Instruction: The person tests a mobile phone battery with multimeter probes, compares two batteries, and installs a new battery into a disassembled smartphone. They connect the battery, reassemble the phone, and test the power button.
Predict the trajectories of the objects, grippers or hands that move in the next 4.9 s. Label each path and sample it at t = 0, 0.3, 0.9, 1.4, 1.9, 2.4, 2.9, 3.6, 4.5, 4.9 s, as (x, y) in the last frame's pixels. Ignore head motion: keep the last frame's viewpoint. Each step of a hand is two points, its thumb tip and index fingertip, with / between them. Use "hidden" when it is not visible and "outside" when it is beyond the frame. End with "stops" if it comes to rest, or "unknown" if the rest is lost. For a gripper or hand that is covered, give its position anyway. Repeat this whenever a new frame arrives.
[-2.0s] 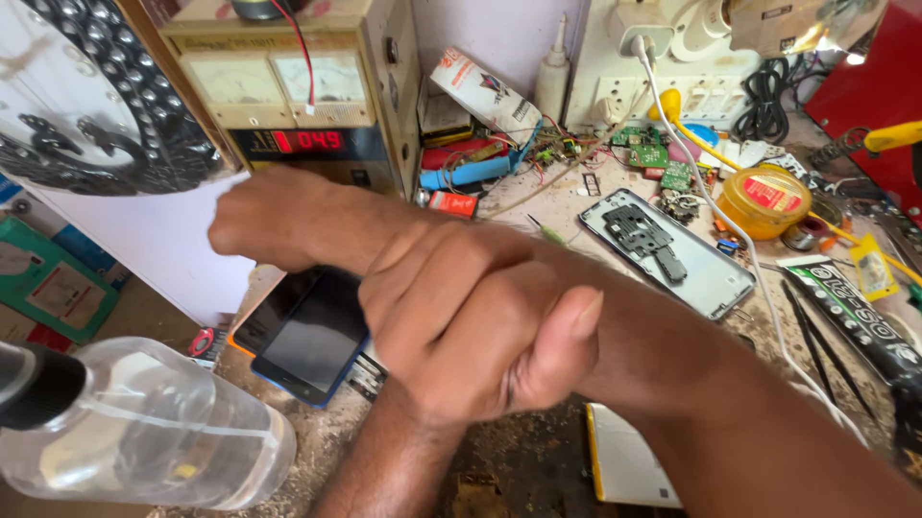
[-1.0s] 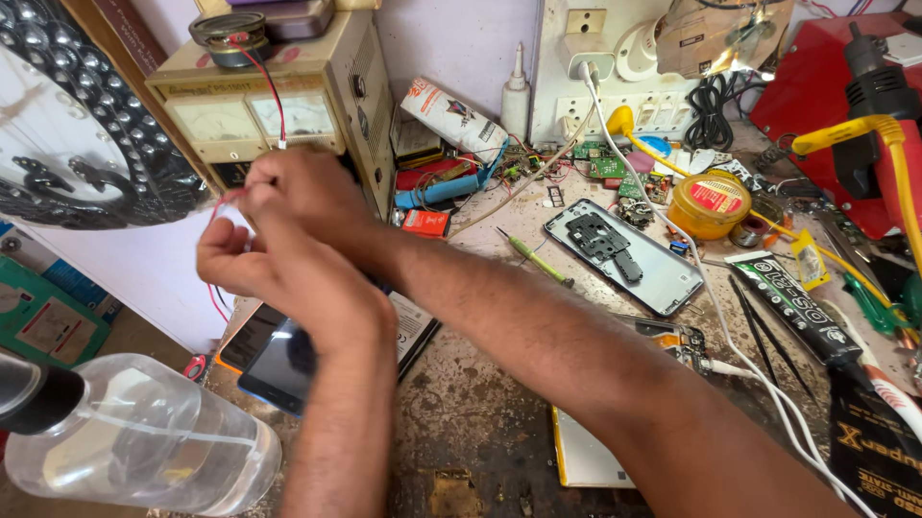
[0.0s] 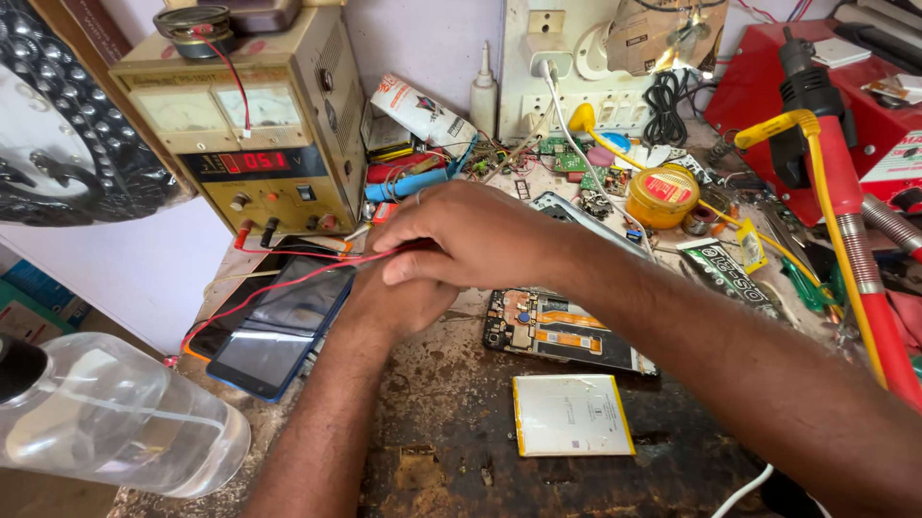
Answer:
red test lead wire: (281, 283) (300, 196) (358, 149) (414, 128) (333, 183) (502, 152) (642, 467) (639, 455) (646, 446) (670, 471)
black test lead wire: (295, 255) (445, 241) (453, 146) (425, 158) (161, 174) (736, 52) (601, 413) (562, 389) (561, 413) (556, 414)
left hand: (460, 272)/(469, 242) (472, 263)/(447, 200) (495, 279)/(473, 300) (310, 202)/(312, 208) (125, 230)/(210, 220) (373, 236)/(428, 243) (548, 330)/(562, 275) (623, 371)/(607, 398) (556, 260)/(556, 263) (592, 292)/(590, 296)
right hand: (394, 276)/(389, 255) (444, 190)/(444, 193) (513, 263)/(481, 242) (565, 152)/(571, 138) (615, 210)/(592, 197) (725, 128)/(697, 153) (601, 270)/(571, 271) (590, 267)/(609, 184) (610, 273)/(613, 253) (601, 313)/(607, 286)

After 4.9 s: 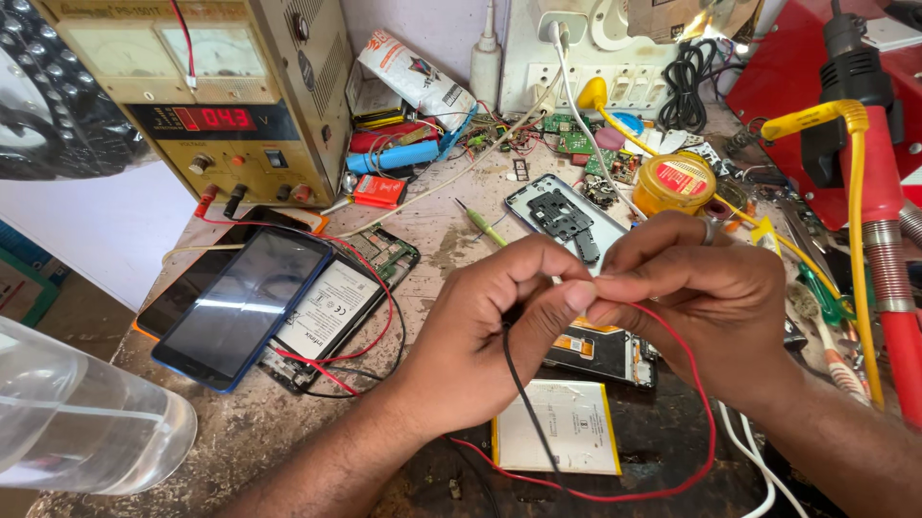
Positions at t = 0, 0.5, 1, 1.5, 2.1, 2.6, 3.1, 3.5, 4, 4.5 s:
red test lead wire: (655, 494) (637, 499) (636, 462) (598, 430) (586, 489) (565, 479) outside (542, 512) outside (533, 508)
black test lead wire: (536, 424) (588, 436) (587, 428) (440, 389) (279, 461) (314, 444) (344, 431) (361, 438) (279, 459) (282, 456)
white phone battery with yellow edges: (555, 426) (555, 426) (555, 426) (555, 426) (555, 426) (555, 426) (554, 399) (537, 365) (512, 366) (512, 365)
left hand: (586, 293)/(584, 296) (561, 273)/(550, 281) (544, 271)/(536, 274) (473, 223)/(495, 211) (468, 231)/(515, 257) (514, 326)/(510, 311) (486, 347)/(491, 342) (482, 343)/(484, 331) (460, 364)/(459, 352) (458, 371)/(462, 355)
right hand: (595, 314)/(603, 286) (585, 286)/(591, 273) (593, 268)/(576, 286) (566, 269)/(553, 260) (523, 327)/(510, 295) (526, 342)/(532, 309) (570, 451)/(541, 371) (552, 414)/(530, 340) (532, 394)/(511, 343) (526, 338)/(500, 329)

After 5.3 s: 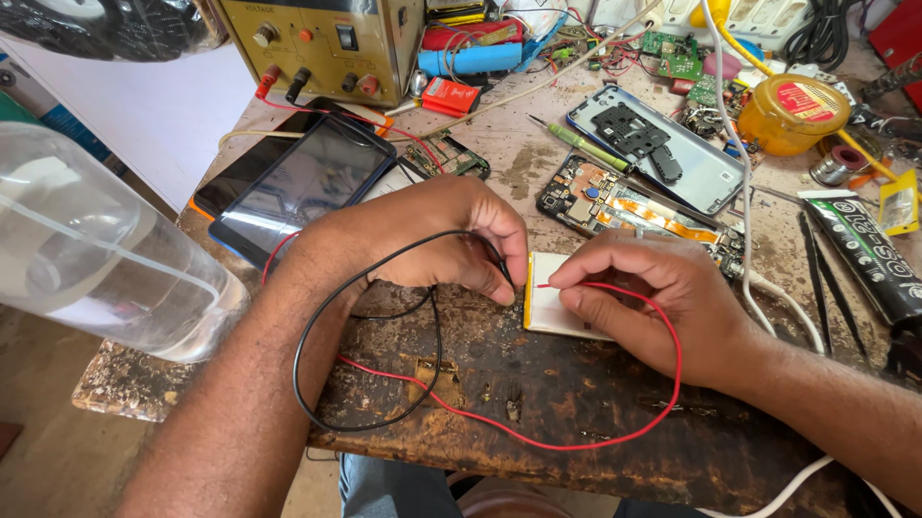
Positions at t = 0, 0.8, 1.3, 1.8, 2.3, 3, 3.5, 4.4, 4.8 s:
red test lead wire: (569, 448) (562, 441) (575, 452) (572, 449) (621, 341) (517, 434) (567, 452) stops
black test lead wire: (303, 342) (308, 345) (326, 348) (334, 342) (348, 338) (332, 341) (333, 337) (337, 338) (341, 338)
right hand: (573, 297)/(556, 281) (565, 299)/(552, 273) (554, 312)/(554, 292) (550, 310)/(553, 293) (543, 322)/(544, 303) (546, 319)/(547, 304) (551, 316)/(550, 298) (550, 316)/(545, 295) (551, 314)/(546, 290)

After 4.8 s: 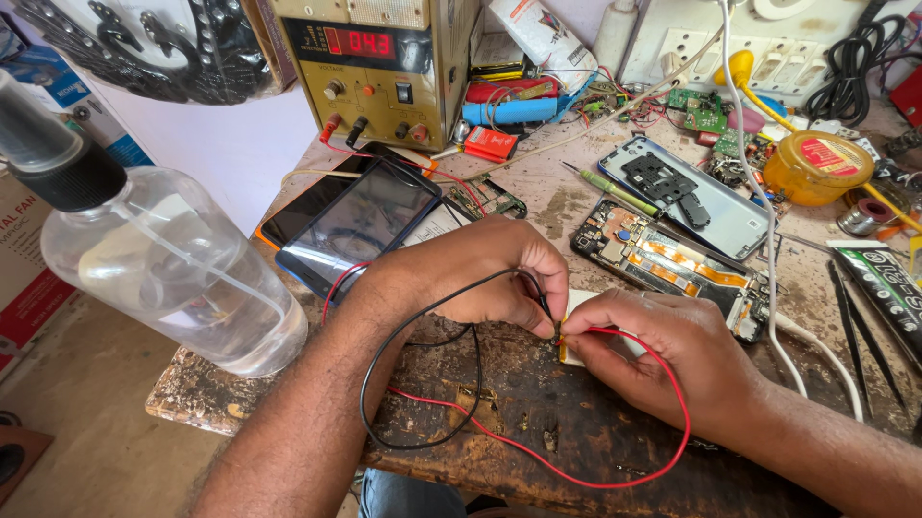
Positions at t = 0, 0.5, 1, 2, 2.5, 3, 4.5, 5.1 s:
red test lead wire: (598, 486) (520, 451) (499, 440) (595, 478) (596, 477) (591, 477) (561, 468) (510, 438)
black test lead wire: (375, 363) (373, 366) (377, 365) (358, 358) (358, 357) (356, 361) (357, 431) (392, 407)
left hand: (543, 337)/(549, 320) (538, 340)/(545, 324) (537, 341)/(543, 325) (537, 336)/(546, 317) (536, 336)/(543, 318) (537, 338)/(543, 319) (520, 348)/(526, 336) (514, 346)/(522, 341)
right hand: (578, 349)/(574, 326) (570, 355)/(569, 336) (567, 355)/(566, 337) (579, 344)/(573, 318) (579, 345)/(573, 317) (576, 341)/(574, 324) (565, 339)/(566, 323) (557, 346)/(557, 331)

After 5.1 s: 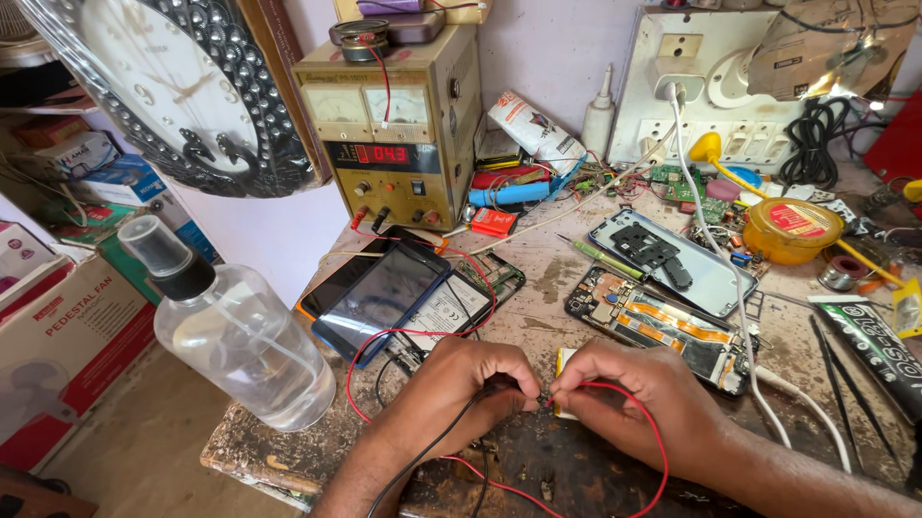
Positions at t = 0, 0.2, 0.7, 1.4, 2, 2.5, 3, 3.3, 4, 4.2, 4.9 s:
red test lead wire: (526, 496) (520, 494) (529, 502) outside outside outside outside (554, 517) outside stops
black test lead wire: (411, 463) (412, 462) (405, 470) (401, 483) (407, 472) (402, 477) (402, 475) (394, 476) stops
left hand: (524, 402)/(531, 397) (525, 402)/(530, 396) (527, 403)/(530, 397) (523, 398)/(531, 394) (521, 401)/(531, 395) (524, 402)/(532, 397) (523, 400)/(531, 397) (521, 398)/(530, 390) (523, 393)/(532, 378) stops
right hand: (567, 402)/(566, 387) (562, 402)/(565, 391) (569, 396)/(571, 384) (573, 394)/(577, 383) (568, 399)/(574, 386) (568, 399)/(575, 387) (568, 399)/(575, 385) (571, 393)/(575, 372) (572, 395)/(567, 362) stops

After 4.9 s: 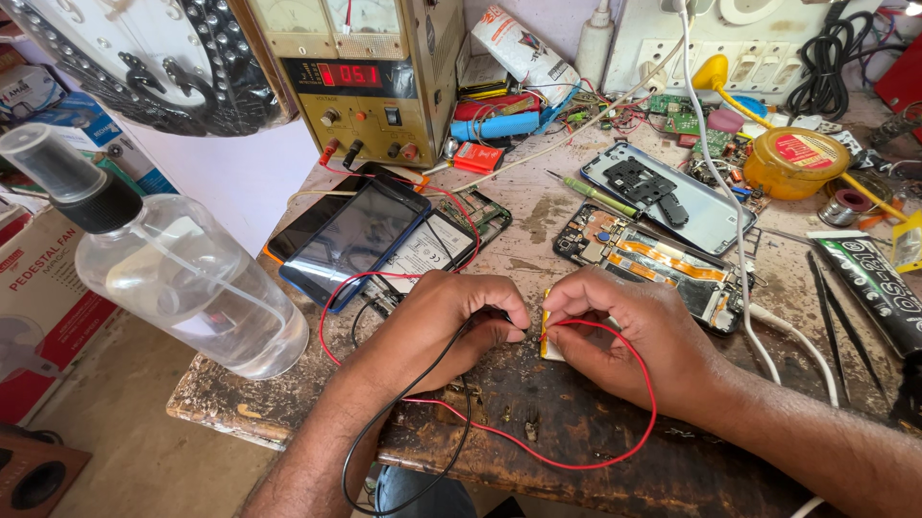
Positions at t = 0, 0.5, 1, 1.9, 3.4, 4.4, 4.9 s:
red test lead wire: (545, 459) (551, 463) (551, 463) (538, 460) (516, 469) (499, 469) (519, 379)
black test lead wire: (372, 423) (379, 427) (379, 429) (394, 418) (445, 421) (469, 432) (520, 412)
white phone battery with yellow edges: (583, 327) (583, 327) (583, 327) (583, 327) (583, 327) (584, 330) (630, 204)
left hand: (509, 336)/(520, 323) (507, 337)/(520, 327) (511, 334)/(521, 325) (505, 338)/(518, 328) (474, 310)/(487, 295) (481, 361)/(520, 335) (608, 217)/(598, 192)
right hand: (558, 338)/(555, 305) (559, 342)/(556, 305) (557, 341)/(550, 300) (553, 347)/(558, 330) (540, 334)/(543, 331) (598, 388)/(582, 305) (670, 207)/(647, 207)

